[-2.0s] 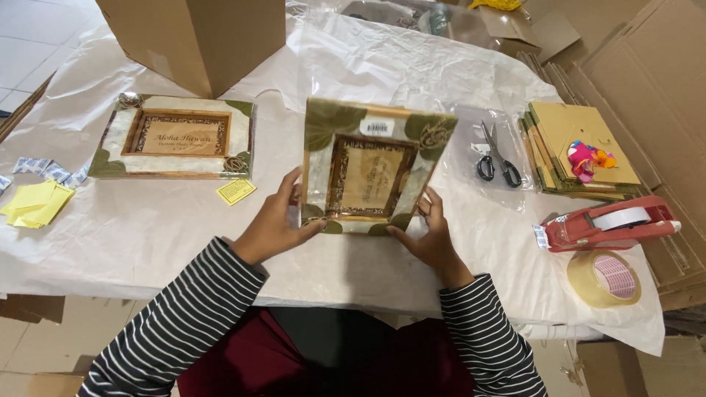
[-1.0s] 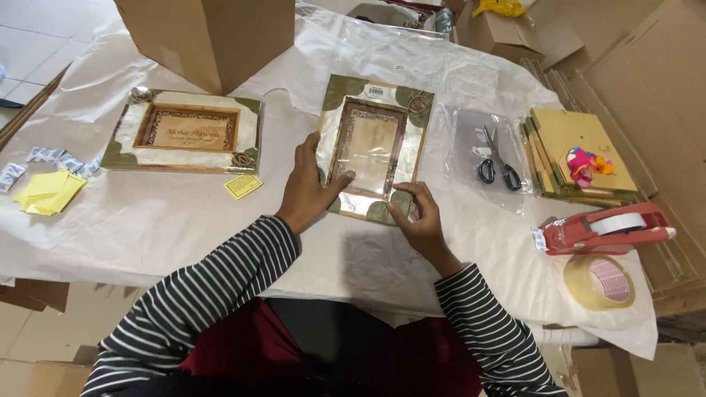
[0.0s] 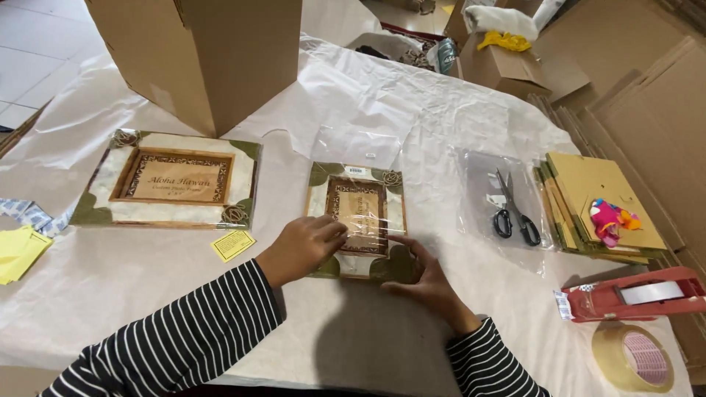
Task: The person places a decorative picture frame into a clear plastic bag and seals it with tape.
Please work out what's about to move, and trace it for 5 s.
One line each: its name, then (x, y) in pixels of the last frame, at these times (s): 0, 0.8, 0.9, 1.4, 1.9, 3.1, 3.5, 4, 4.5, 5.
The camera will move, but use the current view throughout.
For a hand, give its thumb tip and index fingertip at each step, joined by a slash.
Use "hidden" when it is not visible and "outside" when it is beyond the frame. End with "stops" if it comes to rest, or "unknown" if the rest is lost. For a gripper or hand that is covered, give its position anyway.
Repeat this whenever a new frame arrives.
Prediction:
decorative picture frame: (359, 218) (359, 217) (362, 215) (356, 216) (378, 205) (382, 200) stops
clear plastic bag: (359, 190) (361, 189) (363, 187) (358, 190) (381, 182) stops
left hand: (342, 239)/(339, 242) (345, 240)/(344, 238) (346, 242)/(346, 238) (349, 244)/(346, 242) (331, 230)/(332, 220) (327, 223)/(333, 223) (325, 227)/(331, 224) (340, 230)/(339, 210) (346, 240)/(341, 198) (333, 237)/(333, 210)
right hand: (375, 290)/(384, 233) (380, 286)/(389, 247) (383, 282)/(391, 247) (384, 283)/(388, 245) (393, 271)/(410, 230) (397, 256)/(420, 233) (396, 254)/(419, 233) (401, 248)/(424, 228) (408, 253)/(425, 237) (402, 250)/(407, 226)

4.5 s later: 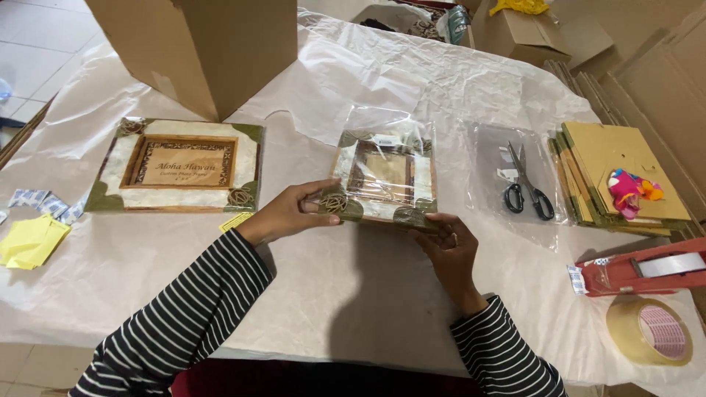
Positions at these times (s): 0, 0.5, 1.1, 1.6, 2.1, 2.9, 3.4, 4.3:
left hand: (345, 221)/(340, 179) (334, 219)/(334, 192) (341, 216)/(340, 191) (343, 206)/(345, 189) (343, 207)/(344, 191) (340, 206)/(343, 189) (337, 199)/(339, 183) (334, 199)/(336, 187)
right hand: (410, 232)/(428, 216) (403, 230)/(408, 205) (411, 228)/(417, 211) (430, 219)/(424, 206) (428, 220)/(427, 213) (422, 219)/(422, 212) (422, 220)/(422, 203) (421, 216)/(417, 201)

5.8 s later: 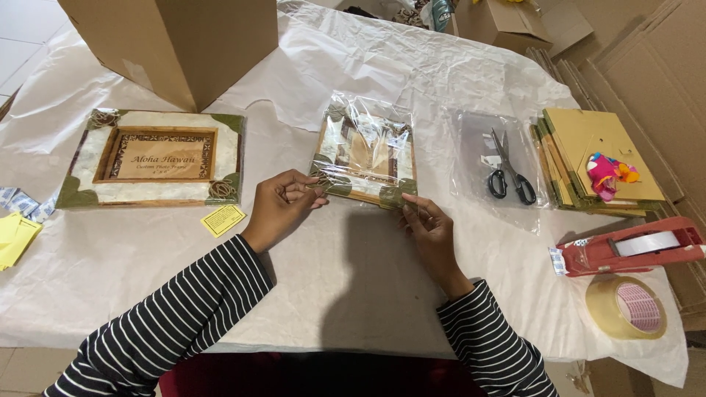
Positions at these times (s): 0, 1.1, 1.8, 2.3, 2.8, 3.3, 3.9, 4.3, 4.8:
clear plastic bag: (365, 146) (364, 147) (363, 147) (363, 147) (368, 149) (369, 150) (376, 155) (379, 161) (365, 169)
left hand: (321, 193)/(320, 181) (325, 196)/(327, 183) (323, 194)/(324, 185) (323, 194)/(324, 185) (324, 197)/(329, 185) (324, 200)/(333, 187) (335, 212)/(345, 199) (346, 224)/(356, 224) (352, 245)/(359, 250)
right hand: (408, 206)/(404, 192) (400, 213)/(402, 198) (398, 212)/(401, 198) (399, 212)/(401, 198) (404, 207)/(408, 199) (384, 209)/(420, 185) (397, 210)/(418, 193) (407, 204)/(429, 196) (402, 207)/(427, 209)

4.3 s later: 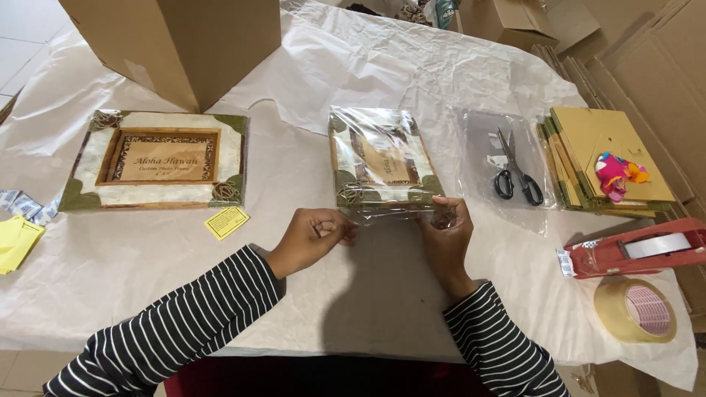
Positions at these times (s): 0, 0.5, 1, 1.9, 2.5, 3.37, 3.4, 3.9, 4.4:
decorative picture frame: (382, 158) (367, 164) (366, 153) (365, 157) (365, 157) (379, 152) (379, 153) (380, 160) (412, 163)
clear plastic bag: (384, 164) (370, 173) (366, 164) (363, 166) (363, 167) (377, 163) (378, 163) (379, 170) (420, 181)
left hand: (350, 228)/(360, 228) (356, 249)/(364, 255) (328, 214)/(329, 185) (317, 189)/(316, 182) (311, 193)/(309, 187) (344, 214)/(336, 214) (344, 214)/(336, 214) (356, 237)/(340, 214) (335, 210)/(315, 165)
right hand: (411, 208)/(434, 199) (406, 211)/(432, 212) (412, 206)/(415, 194) (396, 223)/(405, 208) (388, 224)/(404, 213) (389, 218)/(397, 223) (389, 218)/(397, 223) (395, 216)/(398, 213) (475, 214)/(476, 227)

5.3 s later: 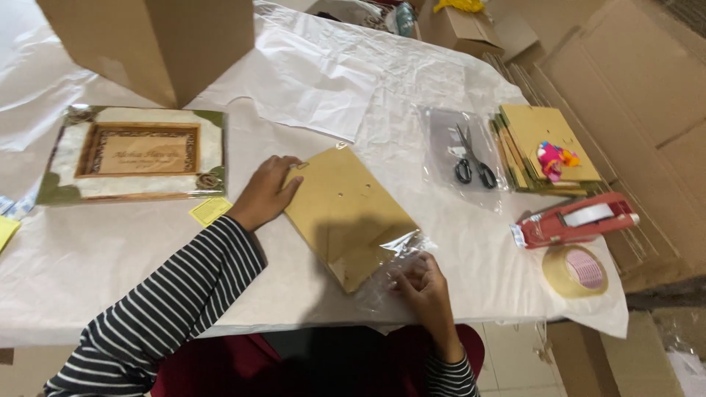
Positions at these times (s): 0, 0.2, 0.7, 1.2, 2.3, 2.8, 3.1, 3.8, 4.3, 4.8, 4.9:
small silica gel packet: (518, 235) (518, 235) (517, 231) (496, 240) (420, 289) (419, 295) (406, 299) (400, 267) (391, 254) (384, 240) (384, 240)
small yellow label card: (210, 211) (210, 211) (210, 211) (216, 214) (379, 231) (381, 236) stops
left hand: (300, 178)/(301, 163) (300, 181)/(299, 164) (295, 177)/(289, 157) (223, 228)/(202, 204) (380, 236)/(365, 248) (397, 310)/(410, 296) (390, 307)/(393, 300) (392, 302)/(388, 301) stops
right hand: (393, 274)/(405, 259) (454, 259)/(461, 254) (504, 245)/(511, 237) (496, 250)/(503, 242) (422, 301)/(427, 293) (419, 313)/(428, 301) (405, 318)/(413, 304) (399, 283)/(401, 265) (401, 281)/(404, 265) (412, 293)/(402, 278) (434, 292)/(421, 281)

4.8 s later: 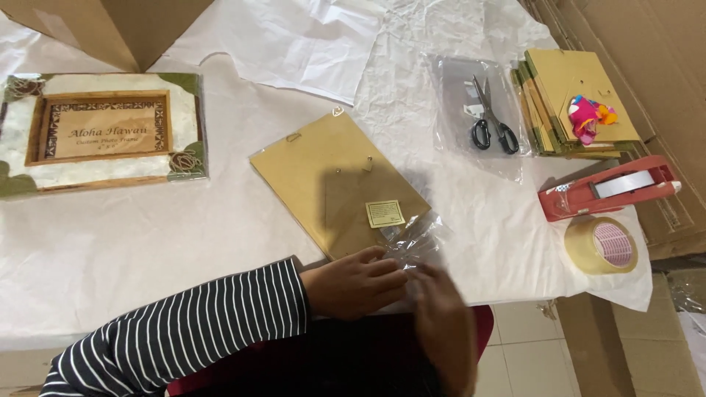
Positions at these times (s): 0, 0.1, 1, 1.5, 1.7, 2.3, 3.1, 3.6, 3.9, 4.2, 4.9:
small yellow label card: (384, 213) (384, 213) (445, 247) (405, 260) (415, 245) (424, 254) hidden hidden hidden hidden (391, 222)
left hand: (397, 292)/(396, 289) (398, 289)/(395, 288) (392, 292)/(394, 287) (390, 290)/(395, 281) (390, 288)/(395, 281) (392, 284)/(399, 273) (326, 276)/(323, 254) outside outside outside outside
right hand: (420, 282)/(409, 264) (445, 283)/(431, 270) (450, 252)/(463, 248) (417, 265)/(414, 265) (421, 256)/(434, 249) (426, 262)/(420, 267) (400, 265)/(394, 269) (413, 268)/(402, 264) (407, 262)/(399, 260) (403, 266)/(391, 257) (380, 265)/(383, 221)

